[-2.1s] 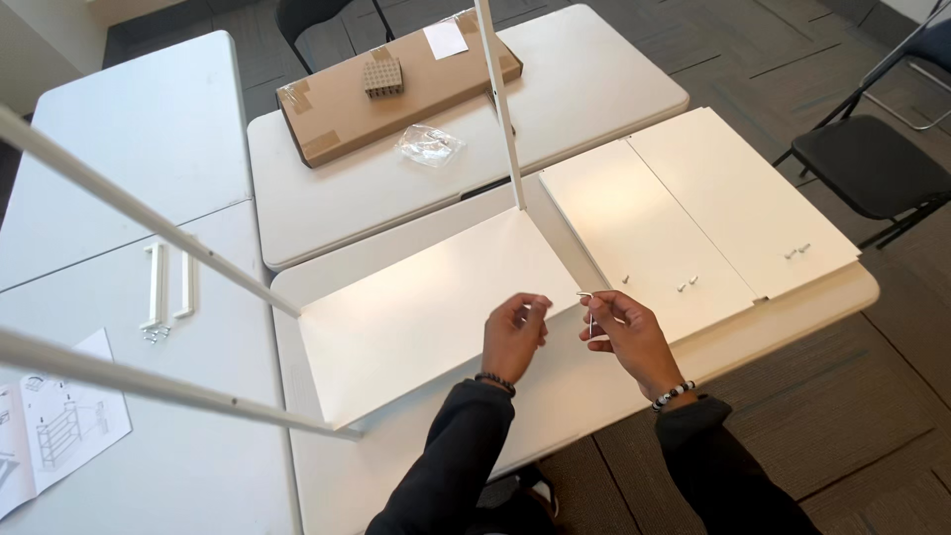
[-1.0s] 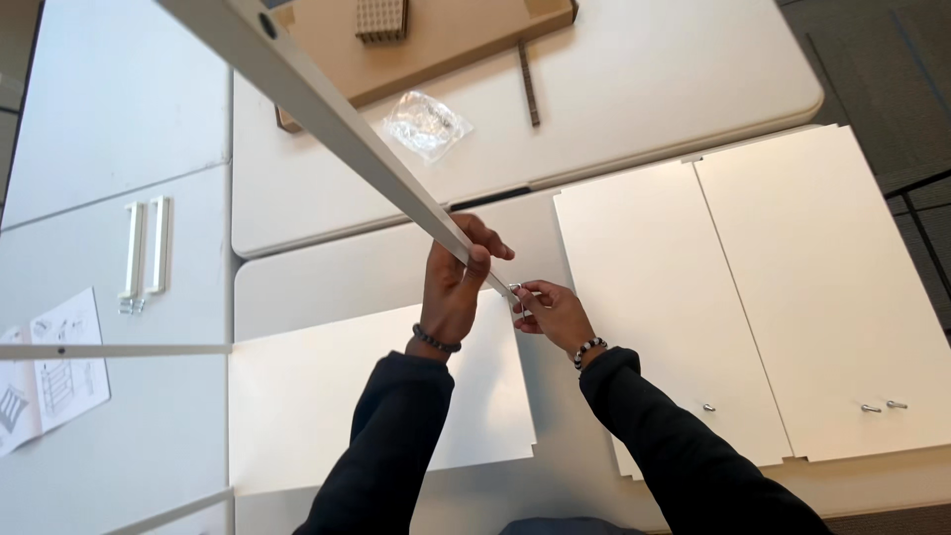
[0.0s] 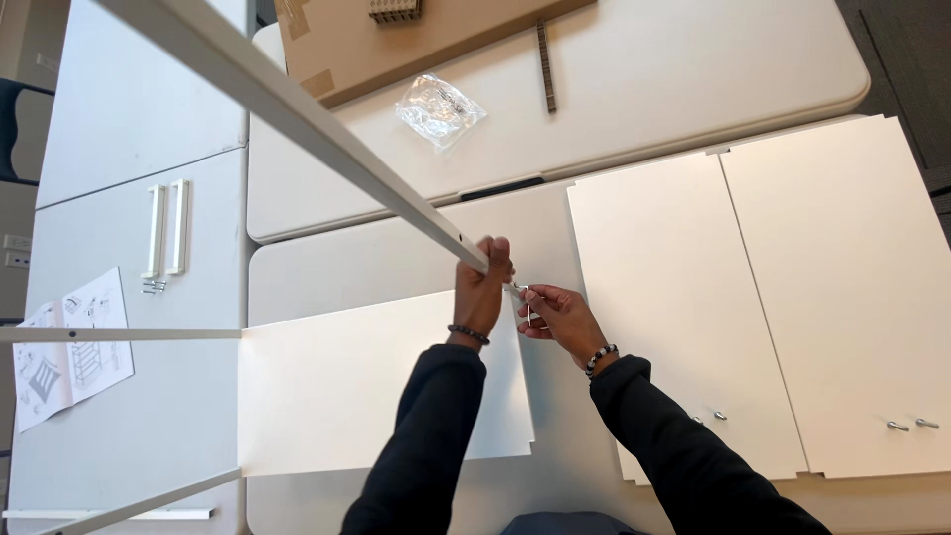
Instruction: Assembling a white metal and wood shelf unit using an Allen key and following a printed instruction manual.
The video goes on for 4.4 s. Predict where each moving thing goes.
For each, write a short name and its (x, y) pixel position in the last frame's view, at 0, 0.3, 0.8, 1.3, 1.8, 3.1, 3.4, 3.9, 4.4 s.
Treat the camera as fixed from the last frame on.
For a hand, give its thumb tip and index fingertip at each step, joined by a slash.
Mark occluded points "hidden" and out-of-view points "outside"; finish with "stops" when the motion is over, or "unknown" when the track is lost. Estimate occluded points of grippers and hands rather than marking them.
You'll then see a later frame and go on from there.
silver Allen key: (528, 306) (527, 300) (524, 302) (527, 302) (524, 300) (520, 301) (520, 302) (519, 293) (518, 288)
right hand: (525, 293)/(518, 293) (526, 291)/(519, 291) (521, 293)/(516, 294) (525, 293)/(518, 293) (522, 291)/(514, 292) (512, 291)/(519, 292) (511, 291)/(515, 293) (515, 301)/(517, 291) (519, 285)/(516, 271)

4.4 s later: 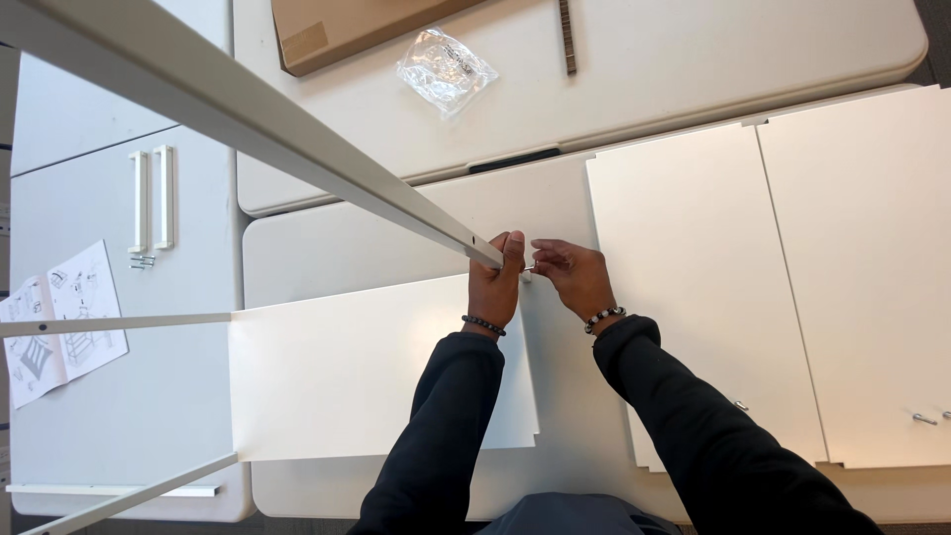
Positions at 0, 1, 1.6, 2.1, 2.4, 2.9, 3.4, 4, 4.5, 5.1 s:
silver Allen key: (533, 269) (536, 279) (532, 281) hidden hidden hidden (537, 254) (558, 248) (564, 263) (562, 256)
left hand: (514, 231)/(522, 267) (517, 232)/(524, 268) (522, 243)/(522, 281) (517, 237)/(522, 272) (514, 229)/(522, 262) (515, 229)/(522, 263) (519, 229)/(526, 265) (512, 234)/(521, 263) (509, 318)/(508, 312) (323, 519)/(337, 510)
right hand: (535, 266)/(531, 251) (562, 258)/(552, 266) (537, 276)/(525, 277) (530, 244)/(531, 271) (521, 231)/(525, 267) (518, 227)/(536, 275) (525, 240)/(523, 266) (560, 256)/(560, 254) (569, 269)/(570, 264) (337, 510)/(345, 503)

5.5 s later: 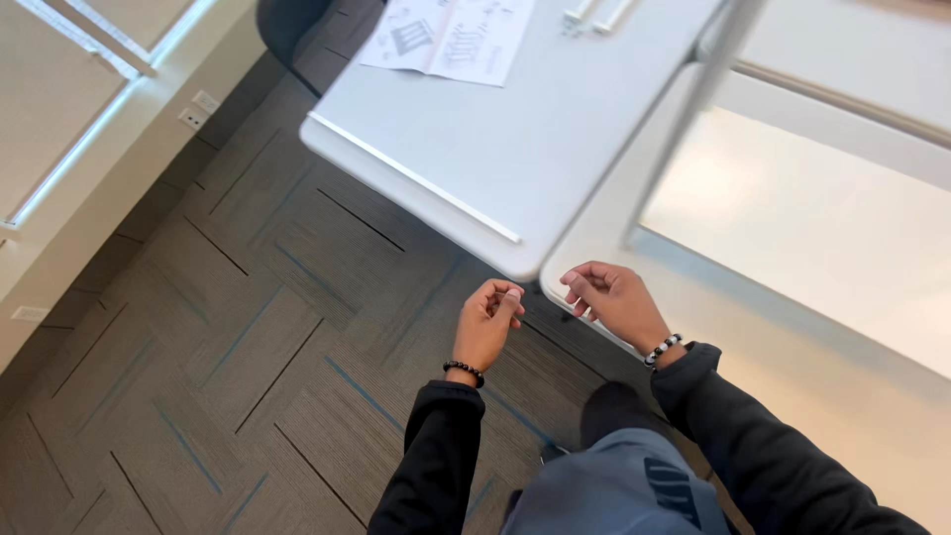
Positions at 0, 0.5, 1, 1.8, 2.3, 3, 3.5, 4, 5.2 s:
white square metal leg: (415, 177) (398, 164) (384, 143) (403, 136) (595, 256) outside outside (913, 354) outside
left hand: (513, 294)/(522, 294) (407, 211)/(415, 213) (405, 164)/(412, 173) (404, 123)/(398, 118) (698, 316)/(691, 297) outside outside outside outside
right hand: (570, 275)/(565, 284) (463, 213)/(466, 203) (437, 166)/(445, 166) (507, 189)/(523, 171) (832, 431)/(844, 418) outside outside outside outside

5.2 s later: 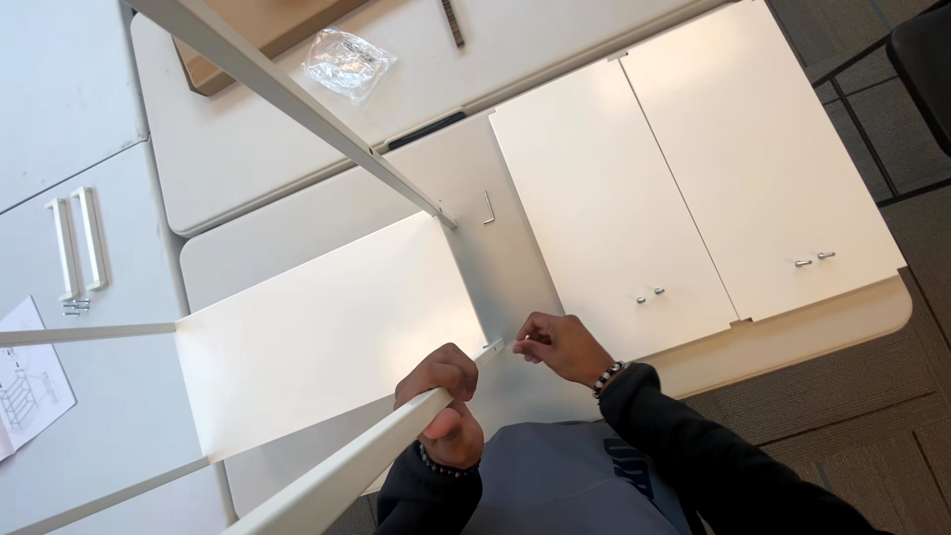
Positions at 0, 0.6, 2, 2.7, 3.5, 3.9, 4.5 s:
white square metal leg: (432, 404) (449, 389) (460, 426) (478, 377) (462, 348) (460, 344) (461, 359)
left hand: (439, 424)/(461, 399) (497, 330)/(499, 371) (452, 430)/(488, 414) (440, 388)/(469, 410) (436, 369)/(476, 396) (434, 370)/(485, 388) (427, 379)/(478, 397)
right hand: (521, 342)/(521, 344) (523, 345)/(513, 339) (502, 351)/(498, 351) (494, 361)/(506, 363) (488, 350)/(499, 352) (495, 346)/(492, 358) (494, 345)/(504, 353)

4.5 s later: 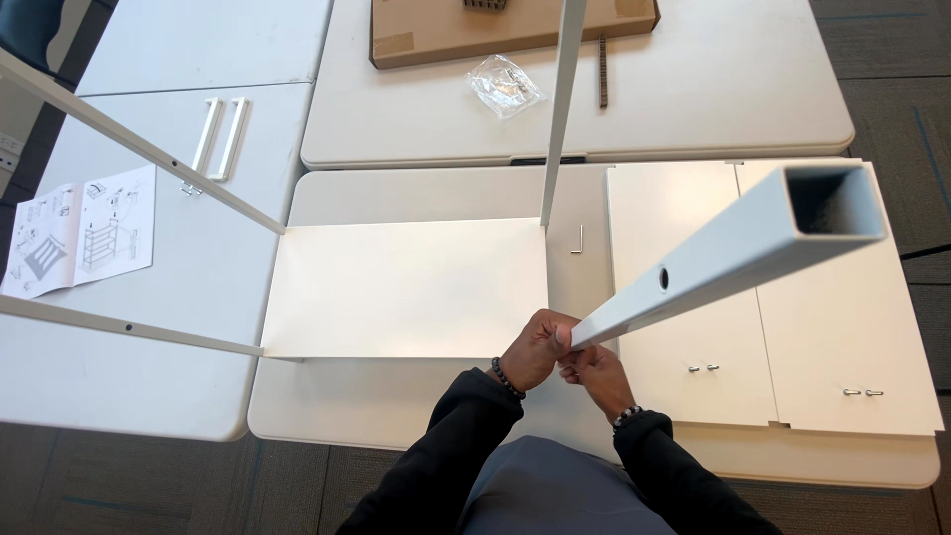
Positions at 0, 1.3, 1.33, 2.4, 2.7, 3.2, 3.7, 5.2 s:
silver Allen key: (581, 241) (581, 241) (581, 241) (581, 241) (581, 241) (581, 241) (581, 241) (575, 330)
white square metal leg: (597, 327) (606, 318) (606, 316) (585, 303) (586, 303) (583, 303) (574, 306) (526, 300)
left hand: (574, 327)/(588, 369) (579, 318)/(592, 356) (578, 318)/(592, 357) (561, 313)/(582, 348) (560, 312)/(581, 346) (557, 314)/(583, 344) (553, 315)/(575, 354) (535, 315)/(565, 360)
right hand: (570, 354)/(575, 365) (564, 362)/(566, 358) (563, 361)/(565, 358) (559, 353)/(562, 357) (563, 352)/(564, 358) (558, 354)/(559, 358) (557, 354)/(557, 353) (587, 324)/(586, 329)

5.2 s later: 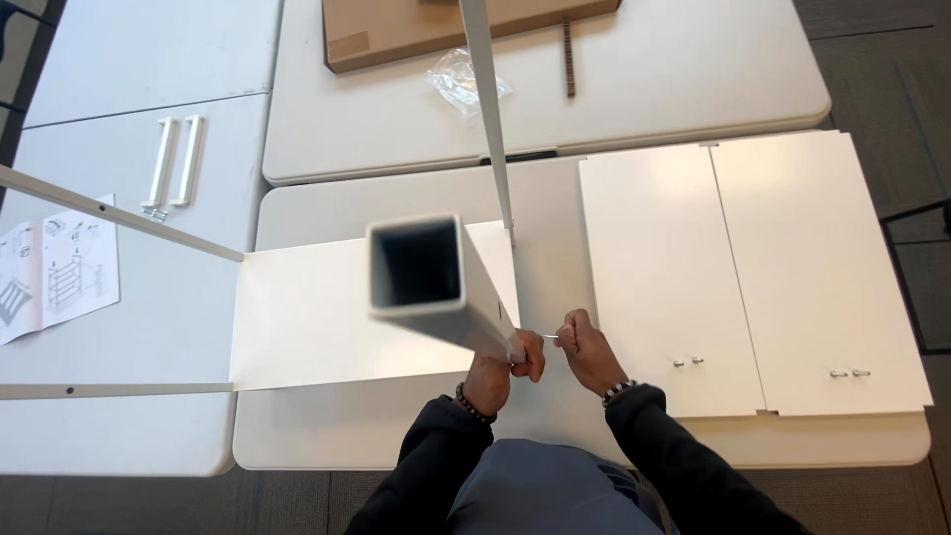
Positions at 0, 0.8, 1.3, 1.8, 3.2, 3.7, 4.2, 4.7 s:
silver Allen key: (553, 337) (574, 394) (566, 381) (568, 378) (575, 385) (594, 374) (598, 377) (589, 373)
white square metal leg: (490, 324) (502, 308) (477, 351) (484, 349) (492, 313) (487, 327) (484, 334) (475, 332)
left hand: (499, 341)/(537, 381) (554, 369)/(548, 371) (542, 374)/(543, 369) (533, 370)/(535, 361) (543, 358)/(542, 349) (540, 359)/(536, 354) stops
right hand: (564, 331)/(564, 335) (577, 358)/(571, 363) (561, 363)/(552, 353) (551, 370)/(549, 367) (551, 363)/(550, 356) (554, 366)/(550, 357) (557, 366)/(554, 356) (546, 362)/(546, 351)

